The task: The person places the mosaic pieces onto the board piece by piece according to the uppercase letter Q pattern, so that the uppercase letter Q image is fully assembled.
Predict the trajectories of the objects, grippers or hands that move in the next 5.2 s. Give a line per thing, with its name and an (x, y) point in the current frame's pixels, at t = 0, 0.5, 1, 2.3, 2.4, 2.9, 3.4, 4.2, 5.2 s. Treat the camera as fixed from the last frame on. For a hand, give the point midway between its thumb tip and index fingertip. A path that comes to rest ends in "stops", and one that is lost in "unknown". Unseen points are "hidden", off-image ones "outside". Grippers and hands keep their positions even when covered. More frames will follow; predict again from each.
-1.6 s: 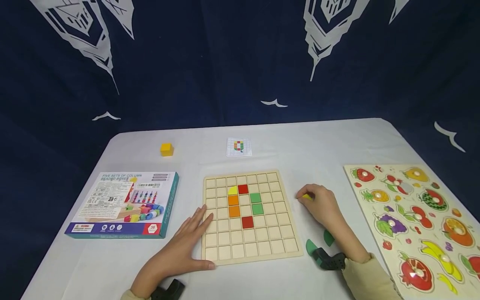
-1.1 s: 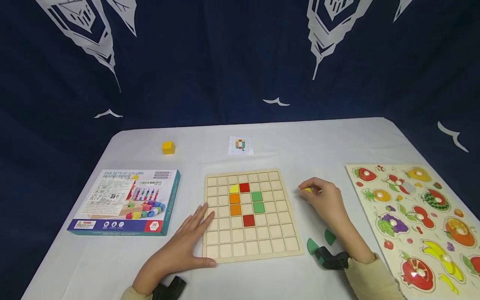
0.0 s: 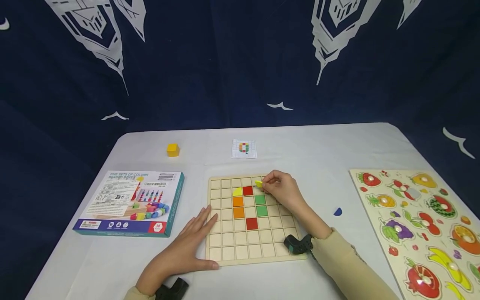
green quarter-circle mosaic piece: (333, 242) (333, 242) (333, 242) (333, 242) (333, 242) (333, 242) (334, 240) (332, 243) (272, 208)
right hand: (267, 185) (266, 186) (262, 188) (274, 181) (286, 178) (343, 216) (337, 241) (334, 244) (277, 208)

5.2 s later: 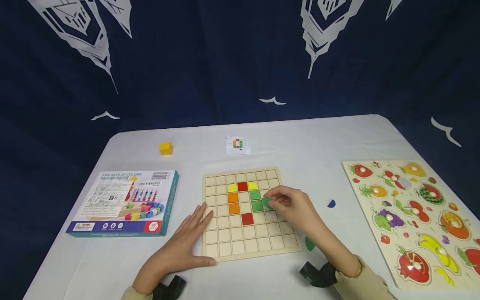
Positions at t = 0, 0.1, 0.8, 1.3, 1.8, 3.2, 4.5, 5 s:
green quarter-circle mosaic piece: (267, 203) (257, 204) (236, 219) stops
right hand: (272, 202) (263, 205) (242, 217) (240, 217) (240, 220) (240, 221) (312, 235) (311, 243)

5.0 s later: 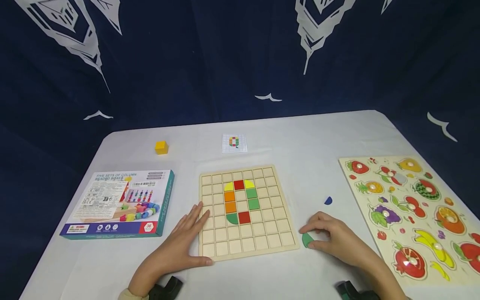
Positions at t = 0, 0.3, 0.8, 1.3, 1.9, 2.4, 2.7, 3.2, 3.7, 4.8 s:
green quarter-circle mosaic piece: (307, 240) (307, 239) (309, 236) (314, 233) (287, 215) (273, 212) (262, 211) (255, 215) stops
right hand: (308, 240) (308, 241) (310, 239) (312, 237) (290, 215) (274, 210) (268, 209) (262, 214) (262, 212) (330, 197)

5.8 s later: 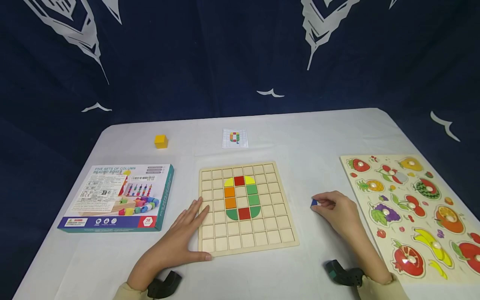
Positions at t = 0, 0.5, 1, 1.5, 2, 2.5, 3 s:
blue semicircle mosaic piece: (314, 203) (308, 204) (306, 203) (270, 214) (256, 223) stops
right hand: (319, 203) (316, 206) (315, 205) (279, 217) (263, 226) (264, 224) (266, 220)

